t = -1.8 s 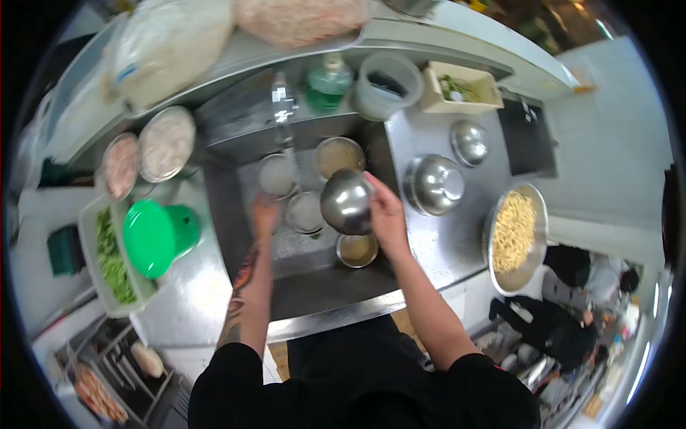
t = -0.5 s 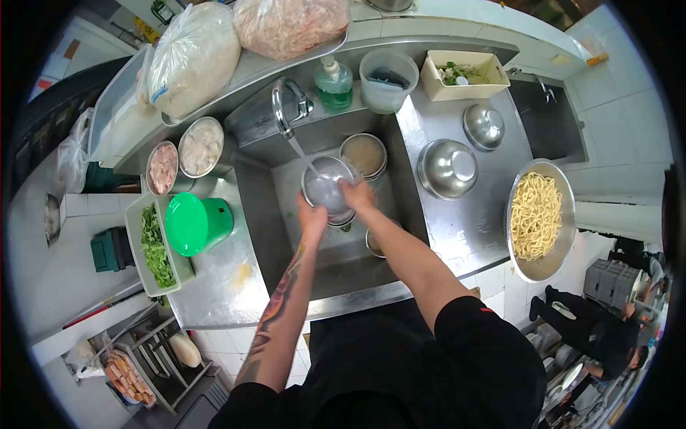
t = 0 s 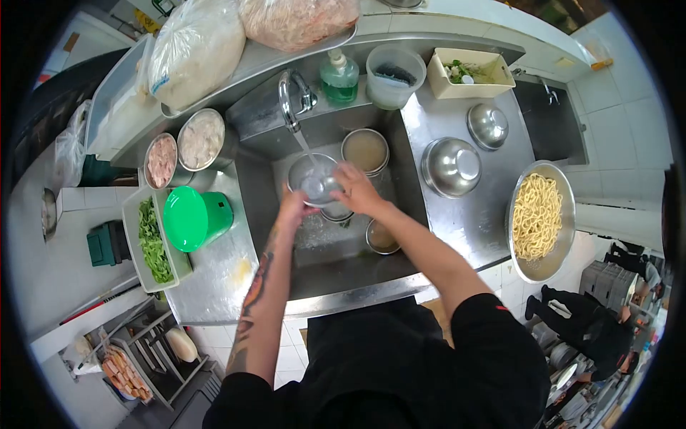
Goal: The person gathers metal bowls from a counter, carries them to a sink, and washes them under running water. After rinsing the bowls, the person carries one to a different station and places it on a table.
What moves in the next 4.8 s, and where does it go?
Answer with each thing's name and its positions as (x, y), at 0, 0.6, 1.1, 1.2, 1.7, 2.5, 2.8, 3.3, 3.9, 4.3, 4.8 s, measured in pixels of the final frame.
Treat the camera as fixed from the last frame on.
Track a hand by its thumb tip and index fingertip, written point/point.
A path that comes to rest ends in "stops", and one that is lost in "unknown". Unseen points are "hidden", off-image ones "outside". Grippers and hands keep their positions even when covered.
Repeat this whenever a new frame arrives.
steel bowl: (316, 179) (430, 171) (452, 168) (452, 168) (452, 168) (452, 168) (452, 168) hidden hidden hidden hidden
steel bowl: (337, 212) (337, 212) (310, 173) (314, 164) (327, 180) (319, 177) (348, 186) (451, 165) stops
steel bowl: hidden hidden (341, 203) (341, 203) (341, 203) (341, 203) (341, 203) (337, 177) (387, 202) (355, 200) (353, 196)
left hand: (303, 189)/(298, 176) (324, 212)/(326, 217) (310, 179)/(312, 171) (306, 169)/(305, 161) (316, 201)/(306, 183) (302, 168)/(305, 170) (323, 185)/(329, 187) (325, 190)/(318, 184) (318, 196)/(310, 173) (316, 192)/(301, 170) (313, 195)/(303, 184)
right hand: (339, 182)/(342, 174) (458, 167)/(456, 155) (379, 195)/(376, 182) (345, 207)/(343, 193) (347, 172)/(351, 177) (325, 191)/(327, 189) (369, 176)/(365, 161) (435, 161)/(442, 148) (339, 185)/(343, 186) (321, 187)/(328, 187) (326, 198)/(329, 194)

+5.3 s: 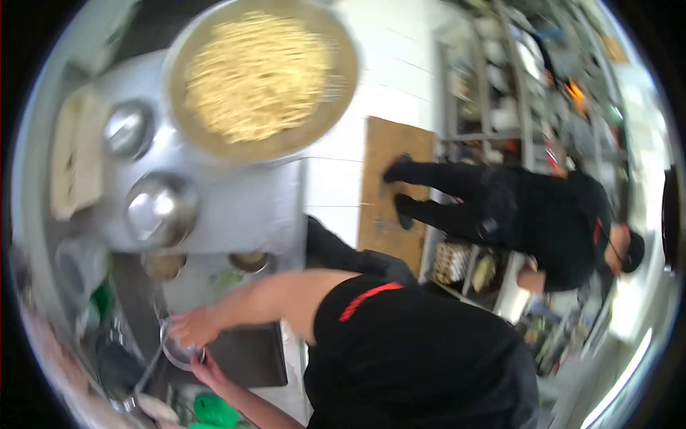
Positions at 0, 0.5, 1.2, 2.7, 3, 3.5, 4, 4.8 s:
steel bowl: (182, 342) (187, 336) (137, 255) (155, 216) stops
small steel bowl: hidden hidden hidden (186, 308) (191, 315) (167, 336) (171, 335) (175, 331)
left hand: (192, 349)/(192, 343) (179, 334)/(179, 322) (233, 268)/(223, 267) (171, 315)/(163, 310) (184, 326)/(179, 318) (175, 346)/(164, 349) (156, 347)/(156, 338) (182, 343)/(183, 346)
right hand: (199, 347)/(184, 341) (187, 332)/(180, 331) (126, 240)/(113, 228) (183, 304)/(182, 296) (183, 315)/(189, 311) (144, 311)/(149, 319) (180, 334)/(170, 333) (176, 312)/(169, 299)

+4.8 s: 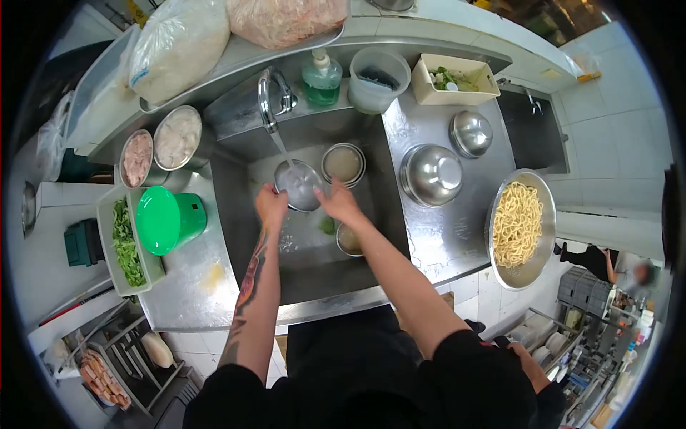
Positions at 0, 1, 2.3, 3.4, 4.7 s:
small steel bowl: (297, 182) (297, 172) (306, 196) (289, 175) (296, 189)
left hand: (282, 189)/(277, 189) (291, 165)/(285, 159) (298, 191)/(296, 177) (274, 156)/(287, 162) (292, 190)/(291, 181)
right hand: (325, 186)/(333, 177) (301, 177)/(299, 168) (306, 183)/(303, 186) (291, 190)/(285, 174) (299, 176)/(294, 180)

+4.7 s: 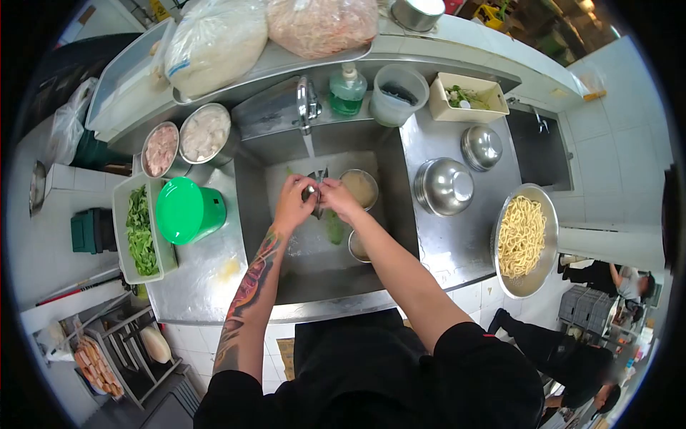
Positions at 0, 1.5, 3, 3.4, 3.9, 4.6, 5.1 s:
small steel bowl: (315, 193) (322, 171) (481, 146) (482, 148) (482, 148) (482, 148) hidden
small steel bowl: (306, 212) (306, 212) (315, 179) (321, 166) (321, 169) (311, 183) (490, 147)
left hand: (315, 192)/(314, 184) (297, 163)/(305, 157) (298, 188)/(295, 181) (313, 183)/(298, 161) (311, 183)/(298, 162) (299, 184)/(305, 174) (364, 206)/(365, 198)
right hand: (320, 179)/(315, 184) (337, 159)/(333, 161) (490, 130)/(497, 127) (321, 183)/(322, 193) (323, 181)/(326, 190) (324, 199)/(314, 185) (516, 131)/(508, 133)

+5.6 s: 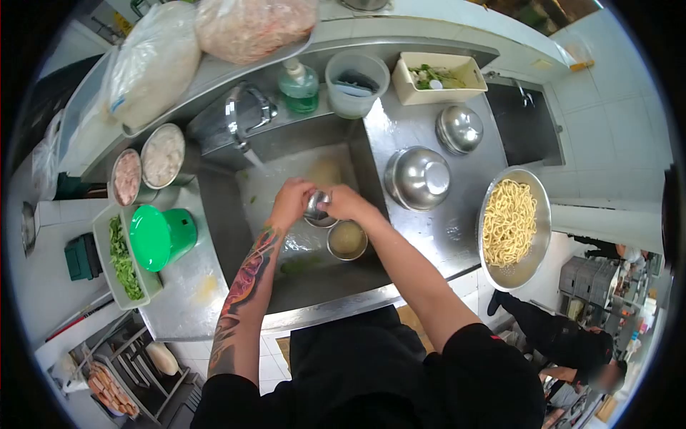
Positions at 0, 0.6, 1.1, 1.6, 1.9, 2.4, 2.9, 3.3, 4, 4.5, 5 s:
steel bowl: (317, 204) (293, 171) (287, 187) (437, 174) (420, 177) (418, 178) (418, 178) (418, 178) hidden hidden hidden
steel bowl: hidden hidden (319, 209) (319, 209) (299, 197) (287, 210) (289, 195) (284, 184) (383, 170) (418, 178) (418, 178)
steel bowl: hidden hidden hidden hidden hidden hidden (266, 203) (266, 203) (266, 203) (281, 181) (286, 210)
left hand: (310, 189)/(313, 189) (279, 186)/(265, 174) (273, 175)/(277, 177) (307, 214)/(304, 214) (295, 200)/(296, 193) (275, 208)/(277, 193) (273, 183)/(276, 174) (264, 188)/(260, 177) (265, 206)/(262, 210) (282, 202)/(276, 195) (267, 201)/(266, 194)
right hand: (322, 194)/(323, 182) (283, 160)/(274, 170) (284, 209)/(281, 197) (460, 146)/(457, 142) (441, 174)/(446, 159) (279, 189)/(272, 192) (294, 179)/(294, 180) (268, 188)/(269, 189) (398, 168)/(404, 152) (281, 182)/(279, 184) (282, 200)/(281, 198)

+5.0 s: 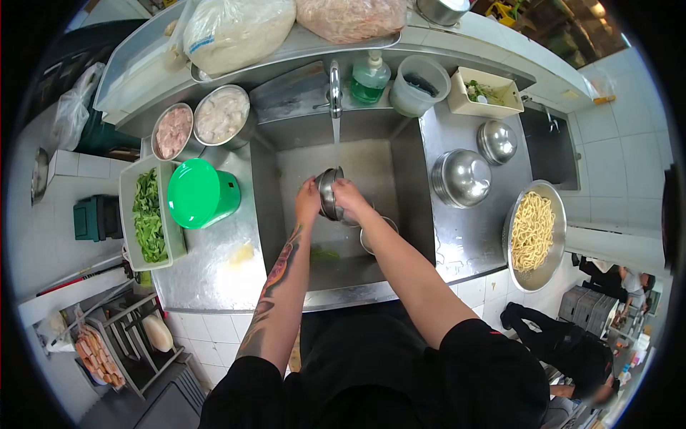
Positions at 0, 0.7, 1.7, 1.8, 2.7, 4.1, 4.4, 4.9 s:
steel bowl: (330, 193) (333, 168) (331, 174) (349, 184) (463, 177) hidden hidden hidden
steel bowl: hidden hidden (300, 172) (300, 172) (333, 177) (466, 177) stops
steel bowl: hidden (330, 210) (330, 210) (330, 210) (330, 210) (328, 219) (340, 156) (331, 163)
left hand: (318, 179)/(316, 173) (319, 160)/(319, 146) (323, 154)/(319, 150) (333, 168)/(334, 167) (342, 154)/(343, 147) (314, 215)/(309, 209) (321, 164)/(317, 160) (323, 179)/(306, 159)
right hand: (332, 181)/(329, 180) (338, 152)/(340, 154) (330, 171)/(327, 162) (352, 175)/(351, 163) (341, 152)/(334, 159) (498, 172)/(503, 166) (367, 163)/(376, 152) (334, 175)/(339, 183)

